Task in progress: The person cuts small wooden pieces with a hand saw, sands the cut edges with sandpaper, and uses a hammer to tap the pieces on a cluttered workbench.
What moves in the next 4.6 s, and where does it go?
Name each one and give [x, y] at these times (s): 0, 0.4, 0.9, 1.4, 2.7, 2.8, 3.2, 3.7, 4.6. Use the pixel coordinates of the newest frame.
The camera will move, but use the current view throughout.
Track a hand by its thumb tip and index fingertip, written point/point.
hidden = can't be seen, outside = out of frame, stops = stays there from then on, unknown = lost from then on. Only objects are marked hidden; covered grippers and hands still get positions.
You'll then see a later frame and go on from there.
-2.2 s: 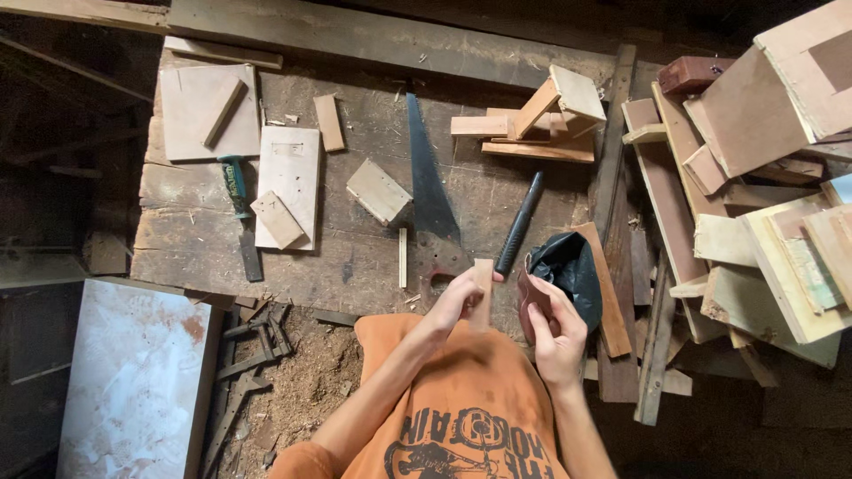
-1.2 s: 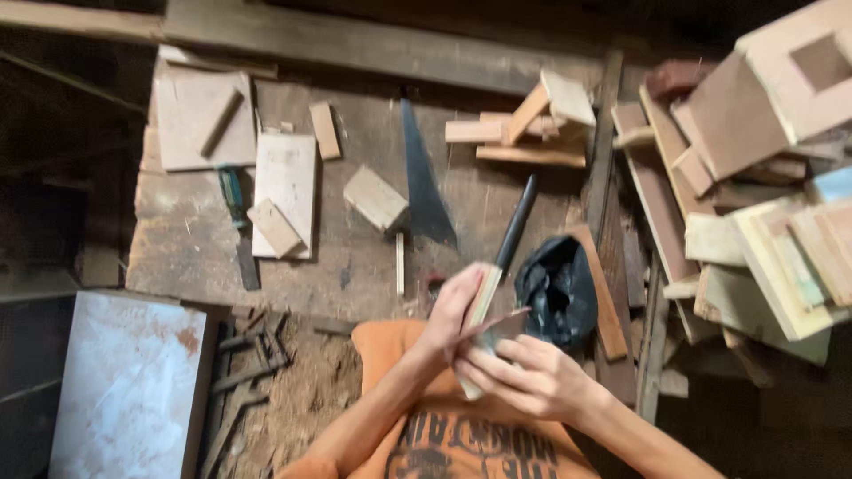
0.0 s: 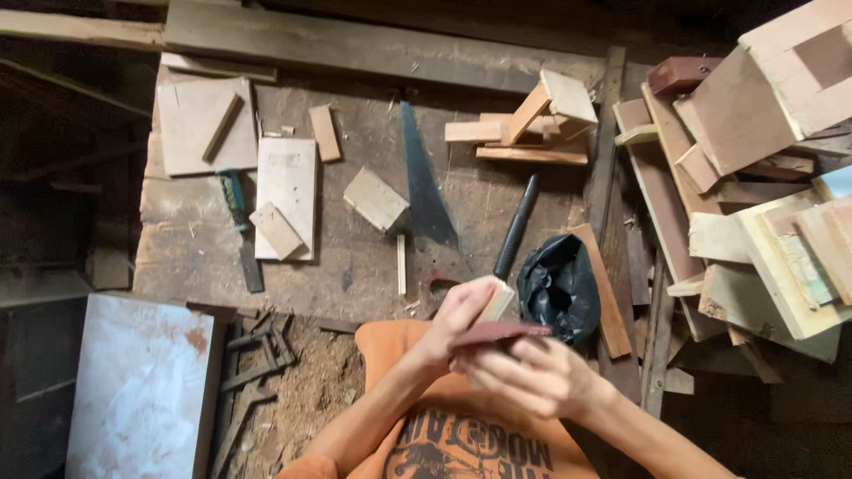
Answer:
small plywood strip: [494, 306] [470, 324] [471, 321] [481, 330] [441, 308] [436, 303] [423, 294] [404, 246] [401, 208]
piece of sandpaper: [501, 334] [516, 305] [527, 281] [551, 284] [488, 267] [490, 249] stops
hand saw: [427, 210] [427, 210] [427, 210] [427, 210] [427, 210] [427, 210] [427, 214] [428, 213] [433, 181]
left hand: [484, 287]/[504, 306] [476, 285]/[497, 306] [478, 278]/[498, 299] [488, 300]/[501, 311] [466, 314]/[454, 300] [456, 311]/[448, 301] [438, 294]/[421, 276] [409, 238]/[408, 230] [408, 211]/[401, 201]
right hand: [490, 351]/[475, 345] [502, 358]/[490, 356] [517, 331]/[496, 325] [565, 295]/[535, 289] [498, 277]/[483, 254] [493, 267]/[485, 246] [444, 326]/[447, 304] [459, 311]/[450, 288] [473, 272]/[475, 279]

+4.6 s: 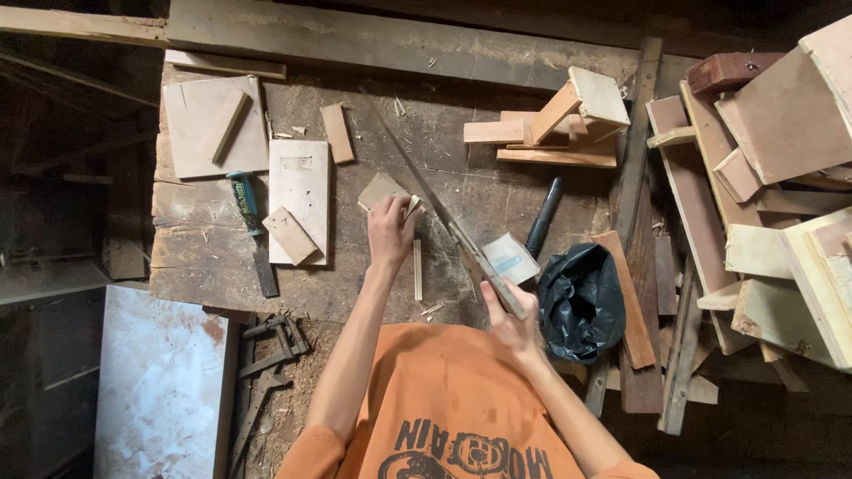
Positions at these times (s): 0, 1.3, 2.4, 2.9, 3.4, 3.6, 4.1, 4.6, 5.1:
small plywood strip: [410, 209] [411, 218] [410, 215] [408, 209] [407, 217] [403, 212] [407, 215] [392, 213] [402, 207]
hand saw: [449, 224] [442, 235] [440, 240] [436, 231] [439, 240] [436, 234] [445, 246] [474, 211] [437, 202]
left hand: [418, 212]/[410, 201] [405, 223]/[403, 211] [405, 219]/[401, 213] [404, 221]/[403, 213] [402, 223]/[399, 213] [405, 220]/[401, 213] [406, 220]/[403, 211] [401, 213]/[393, 205] [406, 210]/[398, 205]
right hand: [486, 284]/[488, 289] [472, 288]/[473, 288] [476, 296]/[477, 302] [472, 301]/[475, 310] [475, 295]/[474, 289] [470, 295]/[474, 305] [477, 301]/[476, 301] [509, 300]/[514, 309] [472, 272]/[479, 285]

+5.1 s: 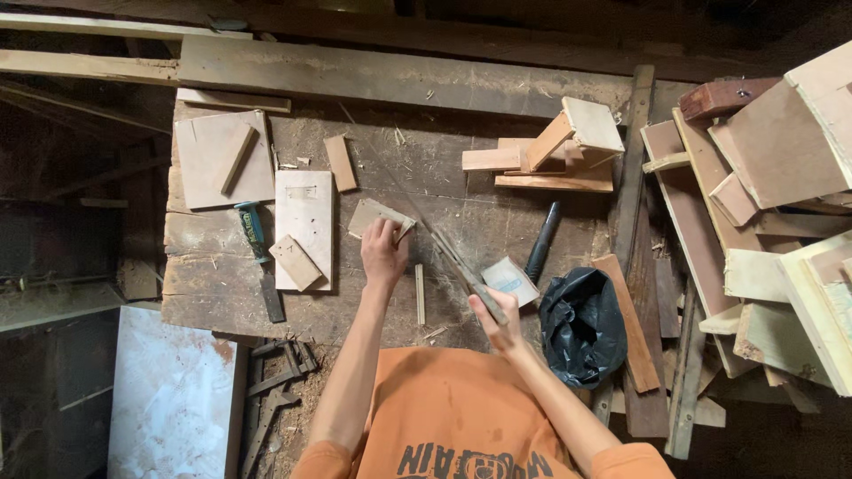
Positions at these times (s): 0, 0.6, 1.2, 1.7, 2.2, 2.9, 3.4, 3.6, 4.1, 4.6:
small plywood strip: [402, 230] [403, 224] [403, 221] [398, 226] [397, 230] [407, 275] [401, 372] [403, 384] [393, 376] [375, 302]
hand saw: [434, 234] [434, 234] [434, 239] [434, 243] [436, 246] [494, 249] [477, 246] [476, 240] [474, 242] [470, 236]
left hand: [406, 233]/[398, 229] [406, 233]/[397, 229] [405, 234]/[398, 230] [406, 233]/[400, 228] [402, 233]/[394, 230] [430, 260]/[419, 251] [445, 317]/[448, 315] [454, 320]/[450, 330] [438, 325]/[438, 310] [400, 290]/[397, 285]
right hand: [472, 296]/[478, 308] [477, 288]/[487, 306] [474, 298]/[481, 312] [477, 298]/[481, 309] [477, 299]/[481, 309] [522, 343]/[533, 350] [506, 347]/[513, 326] [518, 343]/[505, 319] [512, 340]/[502, 323] [490, 324]/[495, 311]

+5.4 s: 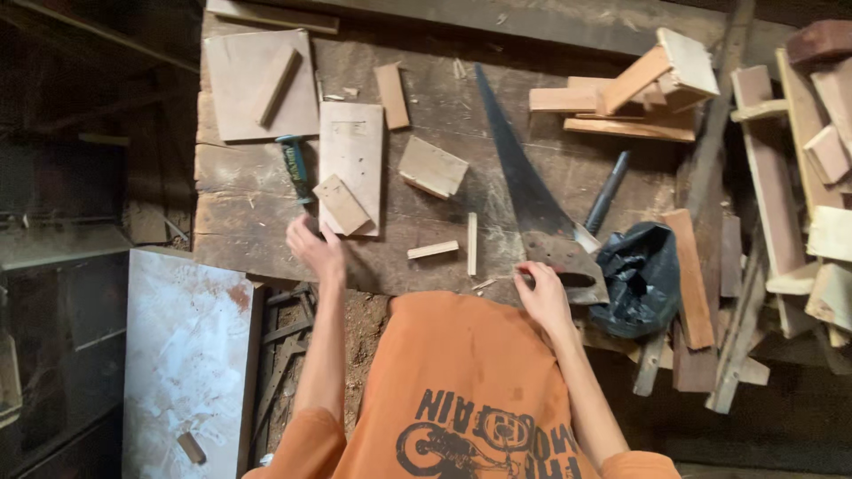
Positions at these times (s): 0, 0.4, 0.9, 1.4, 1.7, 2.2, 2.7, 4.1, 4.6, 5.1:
small plywood strip: [433, 250] [433, 250] [433, 250] [433, 250] [449, 245] [449, 248] [447, 250] [436, 255] stops
chisel with green and blue handle: [304, 197] [302, 192] [476, 219] [577, 287] [565, 273] [535, 262] [527, 255] [498, 273] [505, 275] [514, 285]
claw hammer with black handle: [604, 197] [604, 197] [604, 197] [604, 197] [604, 197] [604, 197] [604, 197] [608, 203] [648, 227] [635, 299]
left hand: [322, 223]/[308, 216] [309, 191]/[296, 191] [443, 246]/[450, 220] [496, 279]/[501, 250] [446, 253]/[448, 246] [444, 254]/[445, 248] [442, 257]/[442, 250] [518, 279]/[510, 267] [514, 283]/[512, 269] [515, 287]/[520, 274]
right hand: [515, 278]/[517, 270] [513, 276]/[514, 268] [491, 276]/[516, 227] [568, 275]/[574, 269] [548, 263]/[566, 264] [518, 252]/[534, 248] [509, 248]/[525, 243] [598, 188]/[621, 182] [631, 184]/[645, 180] [620, 300]/[623, 299]

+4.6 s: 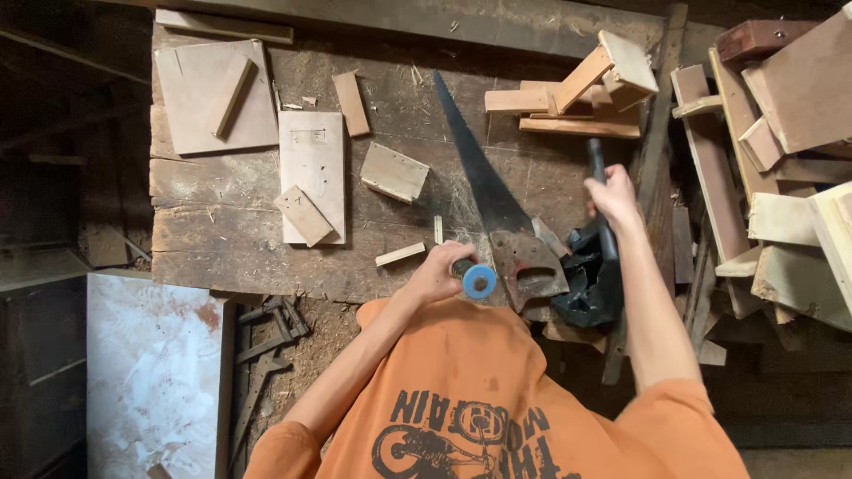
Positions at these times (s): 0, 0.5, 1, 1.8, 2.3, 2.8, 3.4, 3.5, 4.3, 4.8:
small plywood strip: [401, 254] [401, 254] [401, 254] [401, 254] [401, 254] [398, 255] [415, 244] stops
chisel with green and blue handle: [463, 269] [476, 277] [477, 274] [476, 274] [473, 268] [479, 267] [475, 259] [469, 254] [468, 244] [464, 244]
claw hammer with black handle: [604, 220] [588, 286] [577, 348] [546, 348] [523, 266] [551, 280] [548, 273] [542, 265] [533, 232] [532, 235]
left hand: [478, 279]/[474, 266] [479, 283]/[482, 270] [488, 281]/[487, 266] [495, 273]/[481, 268] [471, 289]/[467, 248] [400, 264]/[398, 242] [409, 254]/[409, 244] stops
right hand: [586, 180]/[599, 175] [577, 287]/[580, 287] [564, 364]/[561, 375] [530, 351]/[538, 352] [494, 284]/[506, 265] [510, 300]/[524, 277] [508, 286]/[523, 265] [499, 280]/[515, 259] [496, 254]/[509, 248] [489, 255]/[505, 247]

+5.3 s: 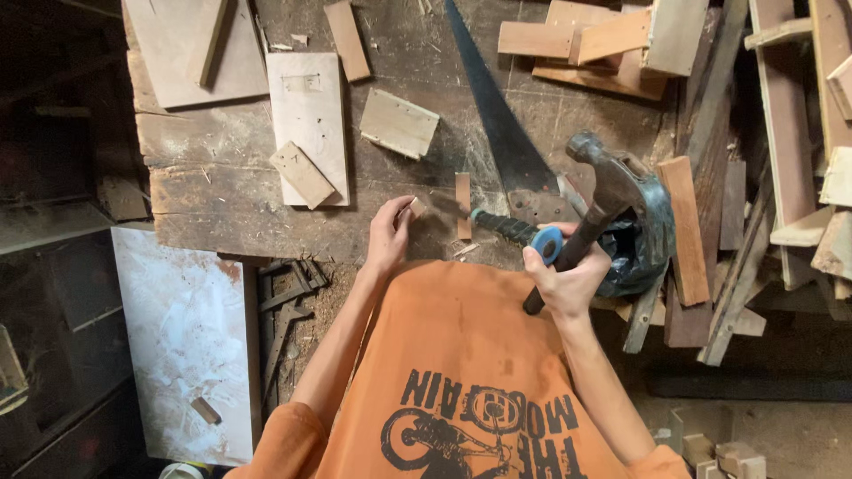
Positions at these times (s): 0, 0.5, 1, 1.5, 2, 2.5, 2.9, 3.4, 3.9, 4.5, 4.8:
small plywood strip: [413, 208] [424, 207] [424, 207] [423, 208] [369, 251] [369, 251] [369, 251] [369, 251] [369, 251] [369, 251] hidden
chisel with green and blue handle: [489, 221] [487, 225] [481, 229] [478, 230] [473, 236] [499, 238] [500, 236] [499, 238] [491, 232] [497, 237] [481, 226]
claw hammer with black handle: [583, 237] [570, 241] [556, 238] [552, 238] [532, 228] [582, 251] [626, 322] [604, 314] [585, 307] [558, 247] [548, 234]
left hand: [408, 211]/[409, 197] [424, 214]/[418, 205] [428, 219]/[422, 201] [434, 218]/[427, 203] [476, 243]/[472, 194] [514, 251]/[504, 231] [519, 249]/[507, 229] [519, 240]/[507, 227] [514, 235]/[502, 222] [515, 246]/[503, 224] [444, 235]/[425, 199]
right hand: [528, 249]/[544, 234] [516, 256]/[538, 239] [503, 254]/[523, 241] [499, 253]/[519, 240] [484, 254]/[505, 237] [564, 266]/[561, 260] [607, 346]/[603, 330] [590, 328]/[592, 314] [567, 327]/[577, 317] [508, 264]/[533, 233] [505, 247]/[528, 236]

